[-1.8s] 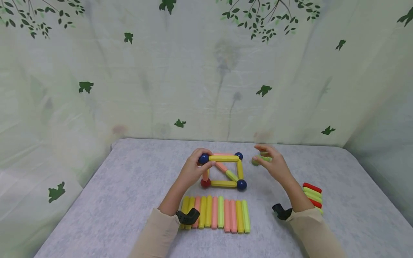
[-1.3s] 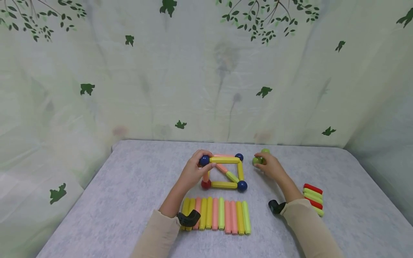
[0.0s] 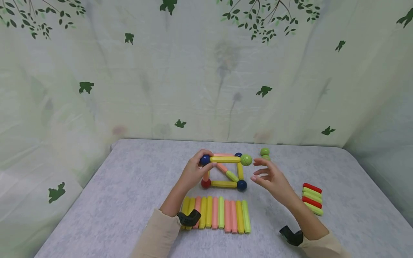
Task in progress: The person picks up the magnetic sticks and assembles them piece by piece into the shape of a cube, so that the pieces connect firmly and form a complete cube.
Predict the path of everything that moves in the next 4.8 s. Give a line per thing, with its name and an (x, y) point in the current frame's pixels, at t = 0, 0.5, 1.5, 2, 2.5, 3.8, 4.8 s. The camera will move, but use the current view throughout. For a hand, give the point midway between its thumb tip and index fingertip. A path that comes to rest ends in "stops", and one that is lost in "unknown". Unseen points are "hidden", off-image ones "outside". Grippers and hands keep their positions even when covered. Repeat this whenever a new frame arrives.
long light green magnetic stick: (246, 216) (246, 216) (247, 176) (245, 174) stops
long yellow magnetic stick: (185, 209) (185, 209) (185, 209) (185, 209) (185, 209) (185, 209) (188, 189)
short light green magnetic stick: (314, 209) (314, 209) (314, 209) (314, 209) (314, 209) (314, 209) (271, 192)
left hand: (208, 160) (208, 160) (208, 160) (208, 158) (206, 157) (182, 193) (182, 181)
right hand: (245, 168) (236, 203) (238, 172) (237, 169) (236, 166) (288, 193) (260, 193)

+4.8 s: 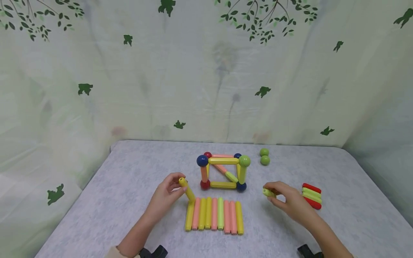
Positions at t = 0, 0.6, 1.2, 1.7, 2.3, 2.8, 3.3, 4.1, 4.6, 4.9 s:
long yellow magnetic stick: (187, 190) (203, 182) (221, 181) (217, 182) (222, 184) (221, 183) (220, 178) (220, 172) (220, 171) (217, 166)
short light green magnetic stick: (270, 193) (236, 184) (236, 184) (234, 184) (237, 184) (234, 183) (235, 181) (234, 179) (234, 179) (230, 179)
left hand: (181, 182) (195, 178) (211, 179) (216, 177) (221, 184) (216, 177) (207, 166) (205, 165) (205, 161) (202, 154)
right hand: (259, 193) (228, 186) (224, 185) (224, 185) (223, 185) (220, 185) (220, 181) (225, 172) (238, 160) (235, 163)

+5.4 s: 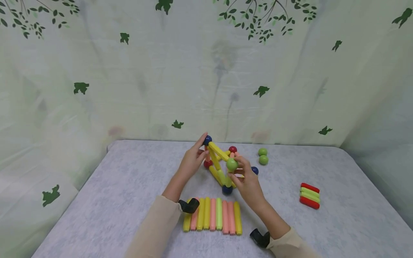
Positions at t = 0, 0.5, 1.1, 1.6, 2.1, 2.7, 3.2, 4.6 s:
green magnetic ball: (232, 165) (231, 165) (227, 164) (212, 159) stops
long light green magnetic stick: (229, 178) (228, 179) (224, 179) (210, 174) stops
long yellow magnetic stick: (237, 219) (237, 219) (237, 219) (237, 219) (237, 219) (240, 220) (242, 191) (230, 161)
left hand: (202, 143) (207, 146) (225, 164) (210, 158) (207, 158) (208, 158) (207, 158) (215, 160)
right hand: (225, 166) (238, 161) (244, 174) (237, 183) (234, 185) (233, 220) (235, 194) (242, 159)

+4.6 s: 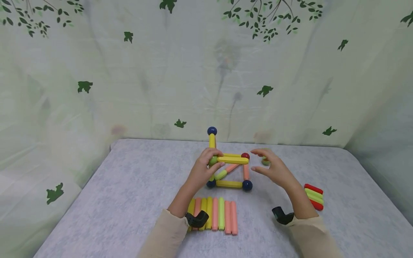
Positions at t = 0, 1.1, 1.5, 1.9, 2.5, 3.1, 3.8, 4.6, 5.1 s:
green magnetic ball: (266, 161) (261, 158) (255, 162) stops
long pink magnetic stick: (234, 218) (234, 218) (234, 218) (234, 218) (234, 218) (244, 208) (253, 176) stops
left hand: (218, 160) (217, 160) (217, 161) (218, 160) (218, 160) (217, 160) (217, 160) (217, 160) (205, 159)
right hand: (245, 159) (253, 157) (248, 161) (251, 175) (227, 207) (233, 197) (246, 171) (246, 165) (262, 170)

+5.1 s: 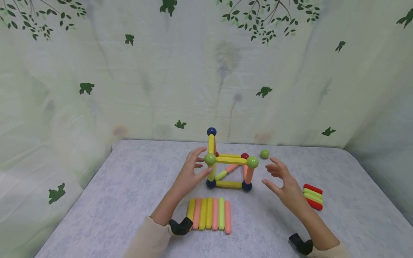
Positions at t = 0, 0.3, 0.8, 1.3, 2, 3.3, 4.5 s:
long yellow magnetic stick: (190, 211) (190, 211) (187, 218) (187, 202) (204, 185) (225, 185) (226, 175)
short red magnetic stick: (314, 204) (314, 204) (312, 206) (294, 194) (242, 186) (241, 184) (240, 181)
left hand: (204, 159) (189, 182) (188, 209) (184, 192) (196, 183) (223, 184) (213, 164)
right hand: (261, 170) (285, 185) (299, 206) (282, 196) (234, 187) (230, 185) (225, 180)

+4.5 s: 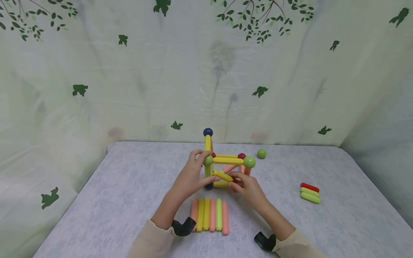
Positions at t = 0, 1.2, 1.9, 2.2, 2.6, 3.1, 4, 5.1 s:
magnetic stick and ball frame: (226, 168) (225, 168) (226, 165) (226, 161) (227, 160) (227, 159) (222, 157) (222, 158)
green magnetic ball: (208, 161) (208, 161) (208, 153) (207, 145) (206, 143) (205, 141) (206, 132) (206, 131)
long light green magnetic stick: (208, 172) hidden hidden hidden (207, 156) (206, 155) hidden hidden
long yellow magnetic stick: hidden hidden (215, 143) (219, 143) (220, 142) (221, 141) (227, 140) (226, 140)
long yellow magnetic stick: (228, 161) (228, 161) (226, 157) (221, 153) (219, 152) (217, 151) (205, 142) (205, 142)
green magnetic ball: (249, 163) (250, 161) (245, 164) (237, 164) (234, 163) (233, 164) (205, 158) (204, 158)
long pink magnetic stick: (247, 172) hidden (243, 177) (235, 178) (232, 178) (230, 179) (205, 172) (204, 173)
long yellow magnetic stick: (223, 176) (223, 171) (219, 165) (216, 161) (216, 160) (213, 156) hidden hidden
short red magnetic stick: (237, 181) (237, 180) (233, 179) (228, 177) (225, 176) (223, 176) hidden hidden
long pink magnetic stick: (225, 218) (225, 218) (225, 218) (225, 218) (225, 218) (225, 218) (225, 218) (229, 203)
left hand: (210, 165) (208, 162) (205, 153) (202, 146) (197, 145) (231, 166) (201, 156) (202, 156)
right hand: (222, 180) (231, 169) (235, 164) (228, 164) (237, 161) (246, 170) (232, 181) (223, 204)

